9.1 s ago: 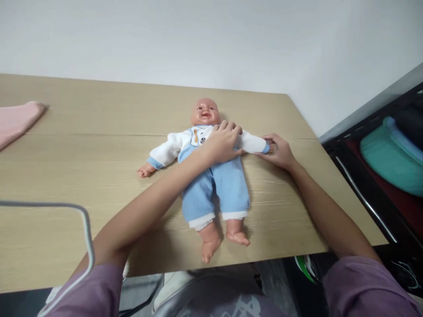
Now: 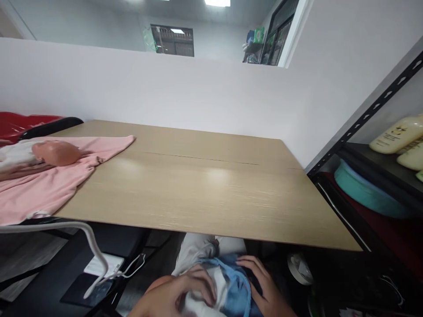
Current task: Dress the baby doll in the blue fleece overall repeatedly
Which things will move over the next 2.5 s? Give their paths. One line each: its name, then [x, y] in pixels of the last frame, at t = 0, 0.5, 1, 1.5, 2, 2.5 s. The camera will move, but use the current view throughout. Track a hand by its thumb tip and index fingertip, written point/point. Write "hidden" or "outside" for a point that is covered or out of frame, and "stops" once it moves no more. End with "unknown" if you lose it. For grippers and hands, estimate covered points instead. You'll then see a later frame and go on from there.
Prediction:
blue fleece overall: [237, 286] [240, 289] [243, 290] [246, 290] [254, 289] [317, 310]
left hand: outside/[212, 311] [199, 267]/[187, 279] [196, 284]/[194, 285] [200, 270]/[198, 263] [198, 266]/[195, 259] [199, 264]/[195, 266]
right hand: [245, 278]/[235, 267] [199, 270]/[200, 261] unknown

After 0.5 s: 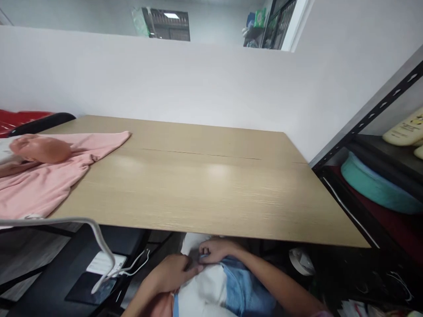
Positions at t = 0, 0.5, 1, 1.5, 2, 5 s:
baby doll in white clothes: [208, 289] [213, 294] [217, 297] [215, 299] [213, 298] [225, 239]
blue fleece overall: [243, 286] [246, 286] [250, 286] [257, 285] [321, 305] hidden
left hand: [202, 267]/[190, 278] [199, 285]/[196, 285] [202, 270]/[200, 261] [201, 266]/[197, 257] [202, 264]/[197, 264] [201, 150]/[246, 154]

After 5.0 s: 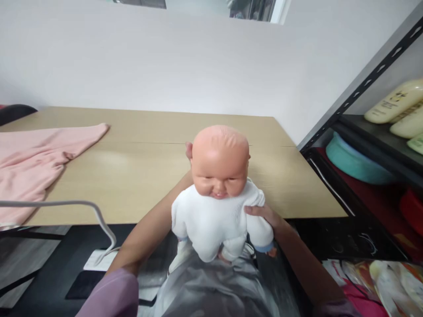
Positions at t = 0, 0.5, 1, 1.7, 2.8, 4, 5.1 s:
baby doll in white clothes: [219, 225] [218, 185] [216, 176] [212, 159] stops
left hand: [187, 137]/[236, 140] [203, 127]/[225, 131] [204, 125]/[222, 129] [204, 118]/[218, 123] [206, 122]/[217, 126] [207, 122]/[215, 126] [208, 122]/[214, 124]
right hand: [241, 207]/[235, 196] [234, 165]/[232, 171] [237, 162]/[235, 171] [235, 167]/[240, 156] stops

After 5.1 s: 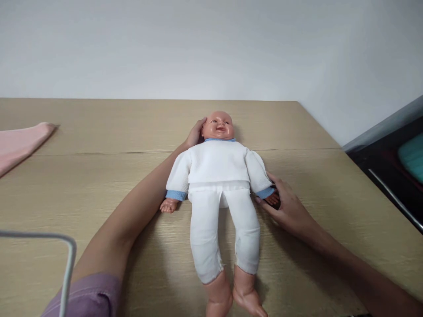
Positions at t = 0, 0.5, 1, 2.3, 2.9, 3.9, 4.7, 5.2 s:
baby doll in white clothes: [219, 176] [219, 176] [220, 179] [236, 248] stops
blue fleece overall: hidden hidden hidden [256, 295] outside outside [242, 227] [255, 249]
left hand: [208, 115]/[217, 116] [208, 116]/[219, 119] [196, 124]/[199, 124] outside outside [241, 291]/[227, 253] unknown
right hand: [258, 197]/[262, 174] [258, 197]/[261, 173] [257, 196]/[263, 173] [277, 268]/[273, 258] outside outside [268, 243]/[232, 190] [265, 233]/[224, 167]

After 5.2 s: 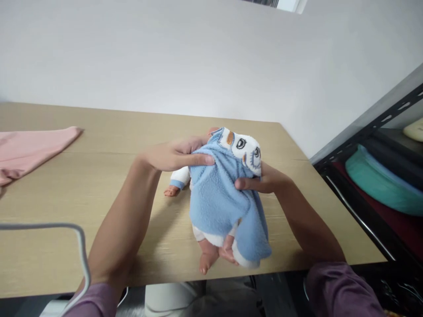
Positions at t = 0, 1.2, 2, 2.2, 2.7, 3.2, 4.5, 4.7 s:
blue fleece overall: [228, 194] [232, 166] [242, 183] [238, 240] [220, 257] [222, 231] [226, 236] [225, 234]
left hand: [220, 176]/[220, 171] [217, 175]/[227, 161] [224, 174]/[221, 164] [212, 224]/[206, 209] [199, 242]/[196, 233] [205, 219]/[202, 210] [201, 234]/[202, 226] [203, 231]/[203, 222]
right hand: [232, 184]/[216, 161] [239, 178]/[226, 165] [242, 176]/[239, 172] [232, 227]/[234, 226] [213, 246]/[206, 233] [218, 219]/[215, 210] [230, 237]/[227, 221] [228, 233]/[223, 216]

